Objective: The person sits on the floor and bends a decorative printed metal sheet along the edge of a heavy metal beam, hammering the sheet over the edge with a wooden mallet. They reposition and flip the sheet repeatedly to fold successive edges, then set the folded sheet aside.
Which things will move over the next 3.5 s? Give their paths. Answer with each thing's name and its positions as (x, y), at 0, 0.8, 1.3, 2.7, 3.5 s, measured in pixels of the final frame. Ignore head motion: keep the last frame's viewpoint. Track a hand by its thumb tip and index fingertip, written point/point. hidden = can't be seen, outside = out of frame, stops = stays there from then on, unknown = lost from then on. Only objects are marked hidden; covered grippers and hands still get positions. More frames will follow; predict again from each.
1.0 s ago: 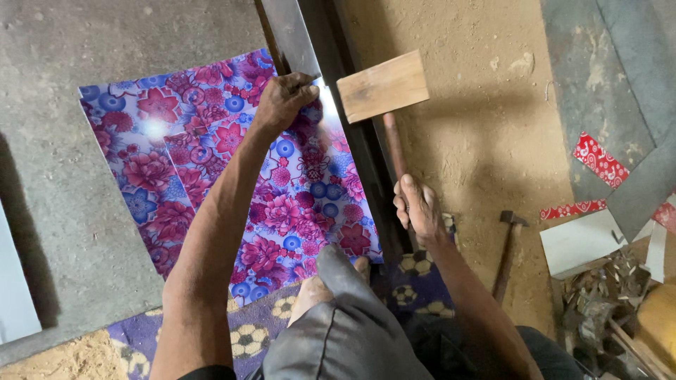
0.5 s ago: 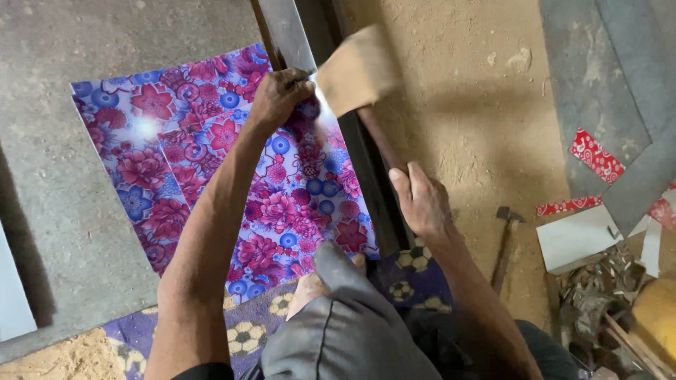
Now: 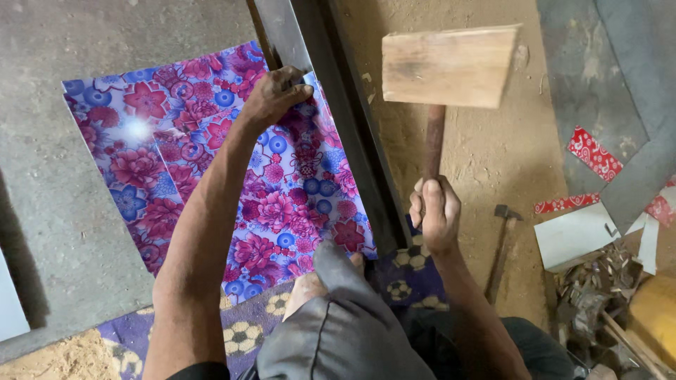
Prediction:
wooden mallet: (445, 84) (464, 75) (554, 74) (452, 66) (554, 211)
left hand: (310, 89)/(300, 88) (311, 88)/(307, 78) (310, 91)/(304, 80) (310, 87)/(302, 78) (314, 130)/(321, 83)
right hand: (436, 182)/(421, 191) (438, 180)/(419, 186) (458, 175)/(443, 178) (424, 147)/(409, 160) (435, 218)/(437, 213)

